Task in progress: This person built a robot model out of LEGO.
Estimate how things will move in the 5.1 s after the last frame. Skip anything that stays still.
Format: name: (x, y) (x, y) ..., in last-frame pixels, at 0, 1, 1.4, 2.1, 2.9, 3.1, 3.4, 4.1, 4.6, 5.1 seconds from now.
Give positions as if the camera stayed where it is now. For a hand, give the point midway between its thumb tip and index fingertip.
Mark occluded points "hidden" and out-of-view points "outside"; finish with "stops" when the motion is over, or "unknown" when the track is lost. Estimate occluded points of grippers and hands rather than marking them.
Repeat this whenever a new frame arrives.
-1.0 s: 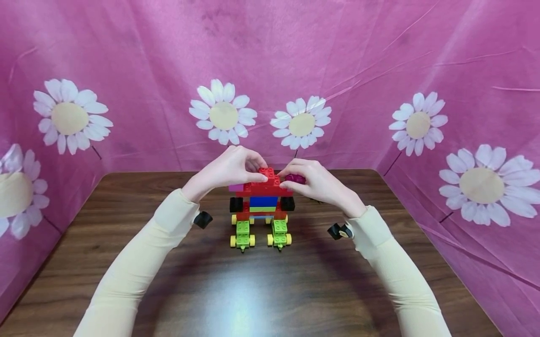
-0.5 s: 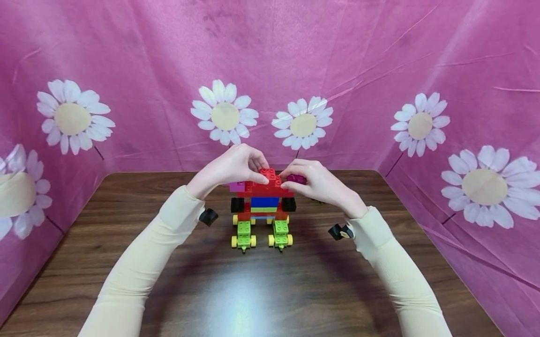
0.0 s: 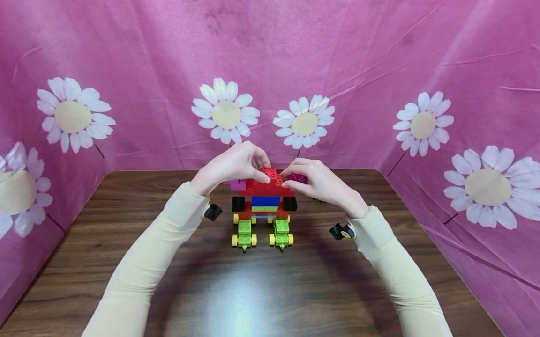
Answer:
small lime green square brick: hidden hidden hidden (185, 218) (187, 217) (186, 217) (186, 217) (186, 194) (208, 159) (238, 150)
left hand: (274, 176) (274, 179) (273, 179) (234, 150) (186, 212) (187, 218) (187, 221) (186, 195) (208, 159) (239, 150)

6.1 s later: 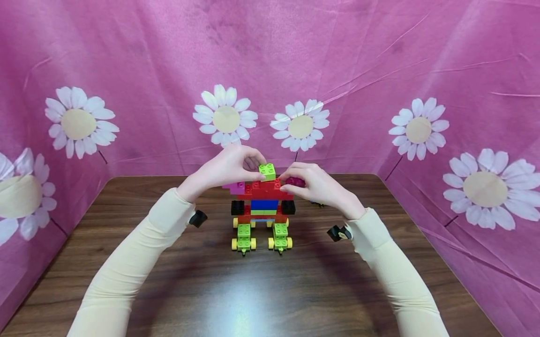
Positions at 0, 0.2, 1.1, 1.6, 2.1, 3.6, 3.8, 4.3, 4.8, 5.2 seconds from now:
left hand: (269, 173) (269, 173) (270, 172) (270, 174) (273, 175) (269, 176) (267, 177) (262, 183) (255, 184) (251, 186)
right hand: (285, 188) (285, 188) (283, 187) (283, 188) (285, 189) (286, 187) (291, 177) (310, 162) (324, 168) (324, 181)

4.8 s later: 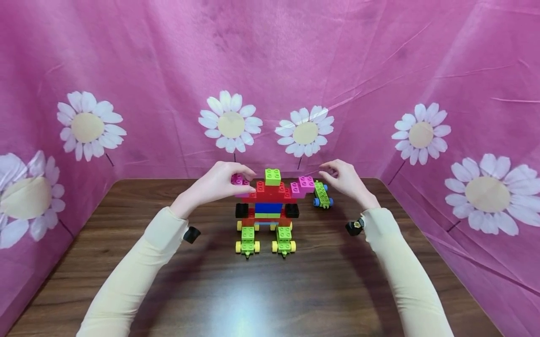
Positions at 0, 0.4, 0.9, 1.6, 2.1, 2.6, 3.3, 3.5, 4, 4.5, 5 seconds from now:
lime green car base with blue wheels: (321, 195) (321, 195) (320, 194) (321, 195) (320, 175) (309, 152) (289, 149) (283, 157) (283, 165) (279, 166) (278, 165)
left hand: (260, 186) (256, 187) (251, 186) (249, 188) stops
right hand: (327, 171) (327, 183) (327, 192) (328, 194) (332, 178) (326, 157) (300, 157) (291, 163) (281, 171) stops

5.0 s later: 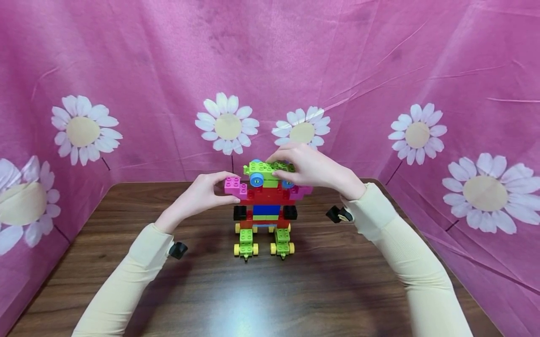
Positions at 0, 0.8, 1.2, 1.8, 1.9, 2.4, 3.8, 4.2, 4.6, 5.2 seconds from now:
right hand: (275, 172) (273, 173) (273, 174) (273, 175) (273, 175) (272, 175) (273, 174) (273, 174) (273, 173) (306, 152)

